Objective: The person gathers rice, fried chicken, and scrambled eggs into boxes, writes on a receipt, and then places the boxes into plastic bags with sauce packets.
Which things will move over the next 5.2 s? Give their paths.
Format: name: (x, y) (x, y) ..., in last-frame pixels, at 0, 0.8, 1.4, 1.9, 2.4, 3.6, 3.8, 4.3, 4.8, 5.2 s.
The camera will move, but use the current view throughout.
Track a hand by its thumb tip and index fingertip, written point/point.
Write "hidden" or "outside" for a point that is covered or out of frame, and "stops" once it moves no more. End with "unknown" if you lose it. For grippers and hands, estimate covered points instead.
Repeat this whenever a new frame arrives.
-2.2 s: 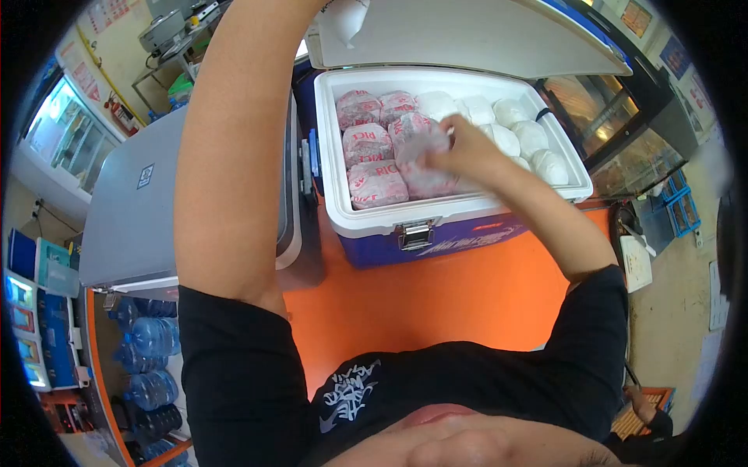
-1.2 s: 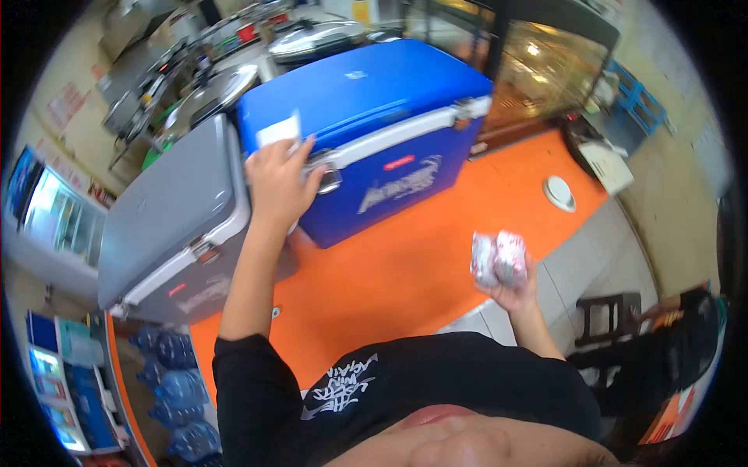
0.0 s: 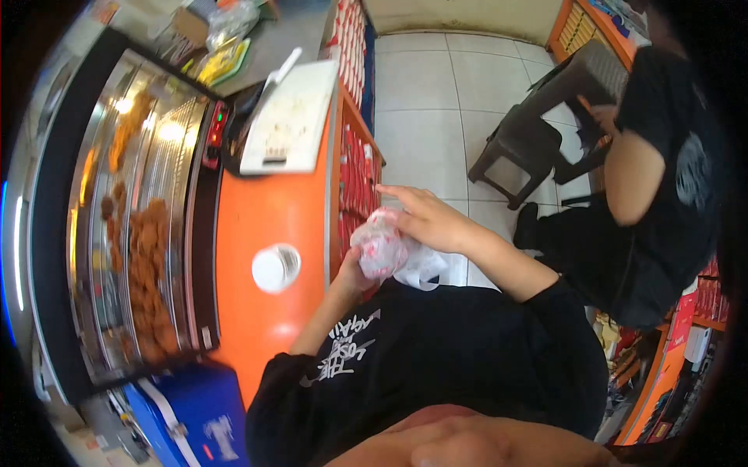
wrapped rice ball: (383, 228) (249, 64) (265, 72) (266, 59) (262, 32) outside outside outside (284, 2) outside
wrapped rice ball: (378, 253) (243, 66) (255, 73) (261, 71) (261, 38) (270, 1) outside outside (283, 3) (280, 11)
white paper receipt: (421, 266) (265, 74) (280, 79) (296, 51) (287, 28) outside outside outside outside (288, 4)
red and white takeout box: hidden hidden hidden (339, 18) outside outside outside outside outside outside
red and white takeout box: hidden (334, 59) (349, 66) (320, 4) (263, 41) stops
left hand: (356, 245)/(386, 221) (239, 70)/(255, 68) (239, 74)/(252, 75) (237, 77)/(251, 69) (246, 38)/(249, 44) (257, 1)/(260, 7) outside/(268, 6) outside/(288, 0) (277, 3)/(278, 8) (274, 10)/(272, 21)
right hand: (393, 211)/(388, 185) (355, 65)/(358, 66) (353, 66)/(354, 63) (334, 3)/(334, 3) outside outside outside outside (278, 2)/(278, 6) outside

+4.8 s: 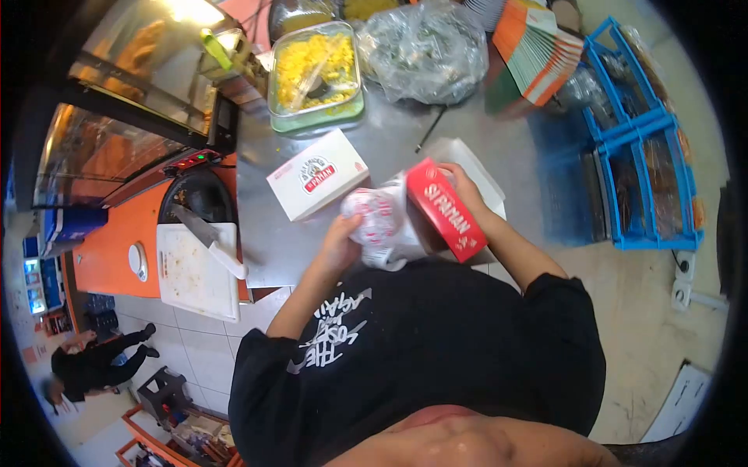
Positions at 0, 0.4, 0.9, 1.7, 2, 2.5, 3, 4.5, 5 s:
wrapped rice ball: (446, 177) (432, 175) (414, 192) (425, 189) stops
wrapped rice ball: (372, 217) (324, 229) (357, 224) (208, 276) (216, 284) (228, 248) (288, 172) (319, 192) (319, 192)
white paper receipt: (397, 239) (352, 241) (381, 245) (243, 275) (248, 284) (265, 268) (262, 258) (256, 264) (306, 392)
red and white takeout box: (456, 204) (437, 201) (442, 207) (449, 177) stops
red and white takeout box: (318, 175) (318, 175) (318, 175) (328, 233) (350, 234) (316, 165) stops
left hand: (357, 213)/(372, 200) (303, 230)/(317, 206) (344, 221)/(363, 208) (193, 283)/(199, 260) (201, 290)/(205, 272) (225, 242)/(233, 224) (254, 247)/(259, 241) (224, 233)/(250, 239) (274, 359)/(281, 356)
right hand: (443, 167)/(440, 163) (420, 191)/(428, 154) (402, 207)/(414, 175) (348, 245)/(300, 220) (344, 225)/(338, 222) (261, 249)/(216, 241) (312, 192)/(273, 172) (239, 116)/(246, 110) (288, 372)/(295, 369)

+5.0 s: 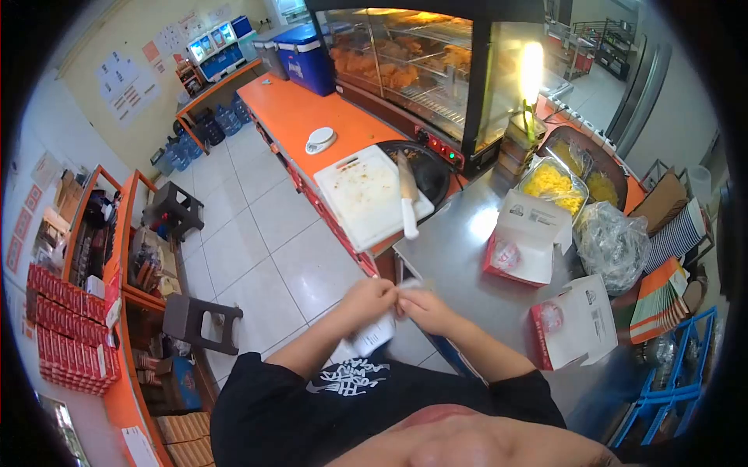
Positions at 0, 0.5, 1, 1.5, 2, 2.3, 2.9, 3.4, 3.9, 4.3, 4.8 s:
white paper receipt: (372, 335) (217, 284) (214, 189) (262, 130) (298, 94) (333, 70) (296, 111) (296, 110) (395, 111) (401, 104) (403, 110)
fried chicken piece: hidden hidden hidden hidden (337, 36) (337, 36) (329, 35) (340, 77) (387, 166) (428, 161) (452, 126)
sliding glass warmer door: (368, 58) (368, 58) (368, 58) (368, 58) (368, 58) (408, 70) (498, 128) (498, 128) (468, 104) (400, 57) (376, 49)
sliding glass warmer door: (438, 76) (438, 76) (438, 76) (438, 76) (438, 76) (438, 76) (438, 76) (438, 76) (455, 90) (433, 68) (394, 53)
left hand: (397, 290)/(395, 296) (225, 246)/(223, 251) (227, 166)/(222, 168) (275, 112)/(272, 112) (309, 85)/(308, 89) (343, 61)/(341, 67) (304, 107)/(301, 112) (307, 104)/(304, 109) (414, 102)/(409, 110) (423, 102)/(415, 105) (422, 115)/(413, 117)
right hand: (400, 306)/(400, 312) (243, 257)/(242, 245) (230, 130)/(222, 134) (279, 72)/(272, 71) (335, 61)/(336, 60) (321, 55)/(323, 57) (326, 33)/(334, 32) (332, 72)/(344, 74) (377, 160)/(390, 166) (423, 158)/(433, 162) (448, 133)/(456, 128)

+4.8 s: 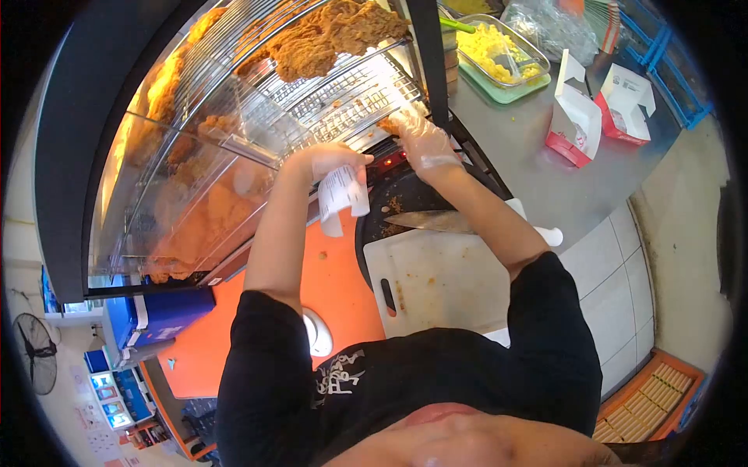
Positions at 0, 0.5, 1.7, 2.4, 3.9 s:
white paper receipt: (341, 196) (262, 331) (260, 338) (253, 372) (317, 347)
fried chicken piece: hidden hidden (161, 264) (183, 247) hidden
sliding glass warmer door: (199, 175) (320, 88) stops
left hand: (370, 163)/(361, 182) (243, 303)/(253, 316) (250, 317)/(260, 318) (240, 360)/(250, 364) (295, 332)/(308, 333)
right hand: (407, 135)/(404, 118) (388, 134)/(389, 117) (172, 292)/(171, 288) (173, 242)/(178, 215) (576, 87)/(577, 85)

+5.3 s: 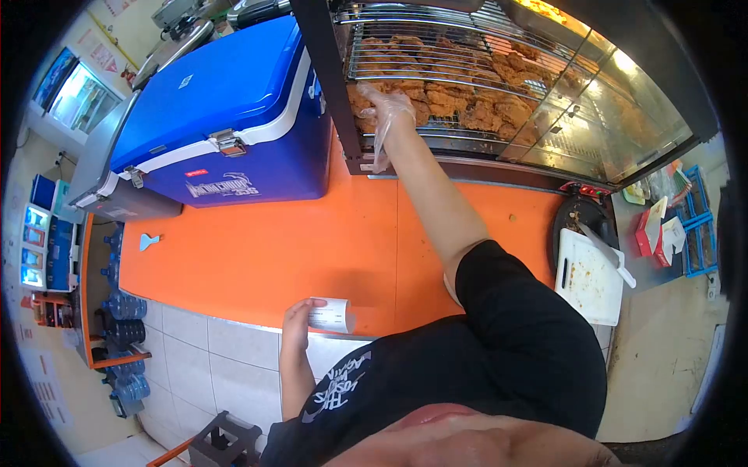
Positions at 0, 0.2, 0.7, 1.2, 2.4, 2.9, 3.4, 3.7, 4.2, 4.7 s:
white paper receipt: (331, 315) (338, 317) (337, 315) (390, 299) (563, 173) (582, 210) (597, 244) (647, 231) (647, 193) (633, 211)
fried chicken piece: (365, 107) (366, 105) (386, 108) (502, 189) (675, 250) (665, 248) stops
sliding glass warmer door: (567, 111) (567, 111) (567, 111) (567, 111) (574, 99) (518, 88) (540, 99) (540, 99) hidden hidden
left hand: (310, 299)/(323, 302) (316, 297)/(329, 301) (317, 298)/(330, 302) (376, 275)/(387, 282) (570, 141)/(561, 153) (496, 121)/(483, 131) (609, 218)/(598, 216) (652, 207)/(645, 212) (650, 199)/(647, 201) (632, 189)/(626, 196)
right hand: (359, 90)/(388, 85) (359, 89)/(391, 85) (414, 95)/(398, 89) (510, 164)/(494, 160) (678, 243)/(677, 245) (672, 256)/(672, 256) (679, 254)/(677, 251) (686, 211)/(685, 206) (640, 182)/(634, 177) (643, 187)/(636, 181)

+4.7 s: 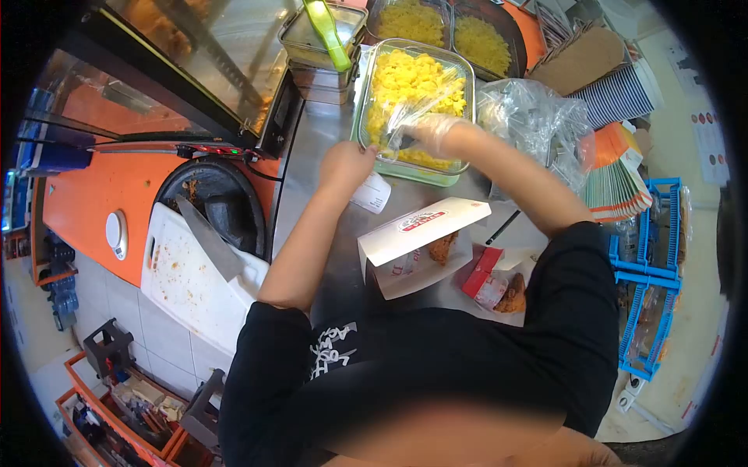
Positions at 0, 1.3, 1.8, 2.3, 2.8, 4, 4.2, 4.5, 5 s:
white paper receipt: (372, 193) (373, 328) (360, 334) (364, 202) (390, 192) (322, 228) (319, 245) (289, 234) (241, 250)
red and white takeout box: (421, 248) (420, 233) (427, 233) stops
small black serving scoop: (403, 138) (460, 275) (443, 242) (447, 120) (447, 132) (530, 277) (530, 268) (537, 284) hidden
left hand: (373, 146)/(359, 158) (392, 295)/(399, 274) (372, 305)/(383, 295) (367, 157)/(358, 171) (382, 153)/(382, 169) (316, 194)/(319, 198) (309, 212)/(313, 213) (272, 225)/(276, 209) (226, 243)/(230, 227)
right hand: (420, 145)/(405, 130) (449, 305)/(450, 266) (444, 252)/(449, 229) (452, 121)/(451, 118) (436, 147)/(442, 127) (526, 277)/(535, 259) (518, 276)/(529, 258) (540, 292)/(557, 264) (560, 129)/(554, 109)

